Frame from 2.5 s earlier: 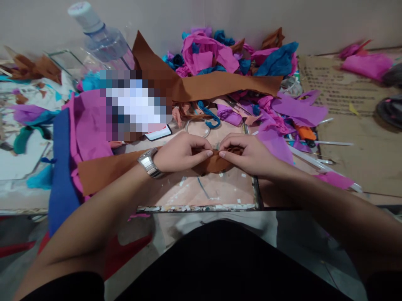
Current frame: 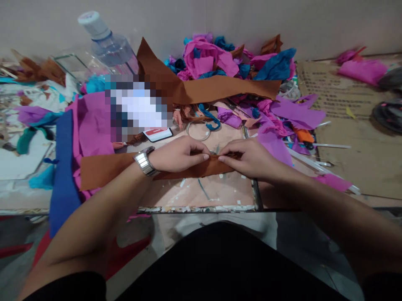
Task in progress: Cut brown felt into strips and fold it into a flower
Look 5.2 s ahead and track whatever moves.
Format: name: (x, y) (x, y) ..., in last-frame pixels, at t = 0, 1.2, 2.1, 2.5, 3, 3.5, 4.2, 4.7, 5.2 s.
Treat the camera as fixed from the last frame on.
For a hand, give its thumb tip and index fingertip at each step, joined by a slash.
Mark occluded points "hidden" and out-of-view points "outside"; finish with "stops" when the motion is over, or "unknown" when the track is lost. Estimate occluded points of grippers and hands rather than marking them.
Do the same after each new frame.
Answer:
left hand: (208, 159)/(208, 163) (209, 163)/(212, 165) (213, 164)/(210, 166) (216, 158)/(209, 164) stops

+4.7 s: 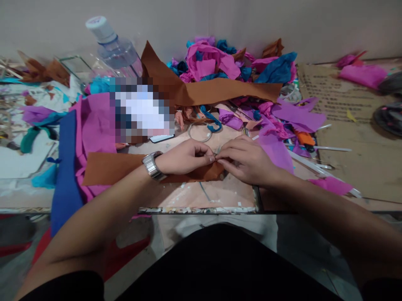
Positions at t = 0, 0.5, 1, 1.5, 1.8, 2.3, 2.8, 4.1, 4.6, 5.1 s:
brown felt strip: (168, 176) (167, 167) (163, 156) (163, 157) (164, 156) (164, 155) (165, 155) (167, 153) (170, 173) (170, 180)
left hand: (216, 161)/(211, 166) (216, 158)/(211, 162) (215, 158)/(211, 160) (214, 157)/(213, 159) (215, 157)/(213, 159) (216, 158)/(213, 159) (216, 159)/(216, 159) (216, 160)/(214, 161) (204, 163)/(204, 163) (214, 171)/(204, 172)

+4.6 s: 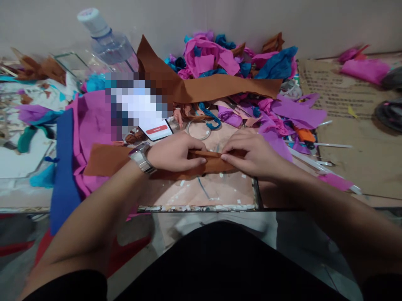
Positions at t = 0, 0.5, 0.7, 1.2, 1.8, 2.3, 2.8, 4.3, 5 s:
brown felt strip: (168, 171) (168, 179) (168, 179) (168, 180) (168, 178) (169, 178) (166, 172) (163, 170) (170, 168)
left hand: (203, 161)/(203, 161) (213, 169)/(203, 170) (210, 169)/(204, 170) (215, 166)/(208, 168) (212, 159)/(206, 166) (213, 158)/(210, 162) (215, 162)/(213, 162) (215, 161)/(210, 162) (206, 154)/(207, 156)
right hand: (223, 157)/(223, 159) (219, 163)/(218, 165) (219, 163)/(217, 166) (218, 162)/(218, 165) (218, 161)/(216, 161) (219, 159)/(218, 159) (221, 160)/(222, 162) (220, 158)/(219, 157) (226, 154)/(225, 156)

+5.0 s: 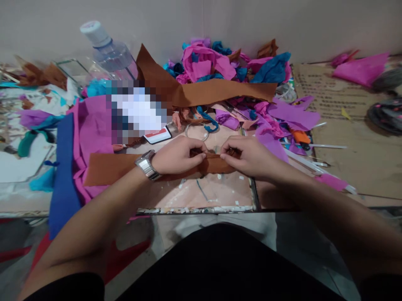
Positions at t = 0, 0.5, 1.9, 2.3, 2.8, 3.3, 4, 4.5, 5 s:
brown felt strip: (168, 170) (172, 169) (168, 164) (167, 165) (176, 167) (170, 165) (171, 155) (171, 160) (167, 164)
left hand: (204, 157)/(205, 158) (198, 153)/(204, 151) (202, 153)/(209, 150) (211, 158)/(207, 160) (192, 149)/(185, 154) (122, 148)/(123, 151) (108, 125)/(105, 126) (220, 148)/(215, 152) (216, 150)/(210, 154)
right hand: (224, 156)/(223, 158) (229, 150)/(228, 152) (223, 154)/(222, 156) (222, 157)/(220, 159) (231, 150)/(232, 152) (231, 149)/(231, 151) (224, 149)/(223, 150) (229, 151)/(224, 152) (224, 150)/(220, 150)

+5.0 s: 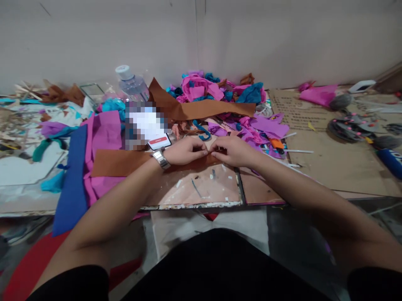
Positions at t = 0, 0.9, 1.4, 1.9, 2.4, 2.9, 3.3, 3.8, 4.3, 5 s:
brown felt strip: (167, 165) (163, 166) (160, 163) (160, 164) (160, 166) (162, 169) (163, 169) (161, 172) stops
left hand: (208, 153)/(203, 157) (201, 150)/(199, 154) (204, 154)/(204, 156) (204, 154)/(206, 155) (202, 153)/(201, 156) (202, 155)/(197, 157) (200, 156)/(193, 158) (201, 161)/(197, 162) stops
right hand: (214, 154)/(211, 154) (206, 151)/(204, 150) (209, 153)/(208, 155) (209, 155)/(208, 156) (206, 153)/(205, 154) (212, 151)/(212, 152) (211, 152)/(212, 154) (208, 158)/(206, 160) (206, 158)/(204, 160) (207, 156)/(202, 155)

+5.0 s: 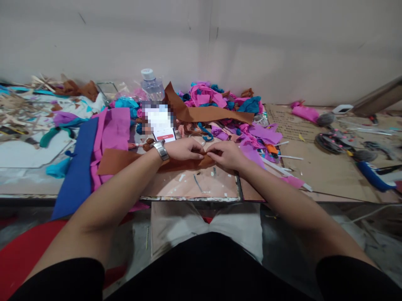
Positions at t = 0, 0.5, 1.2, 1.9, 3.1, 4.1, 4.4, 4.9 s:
left hand: (203, 158)/(200, 159) (205, 154)/(199, 158) (208, 150)/(197, 157) (209, 149)/(200, 155) (208, 156)/(206, 149) (206, 163)/(211, 147) (206, 162)/(213, 144) (209, 161)/(207, 156)

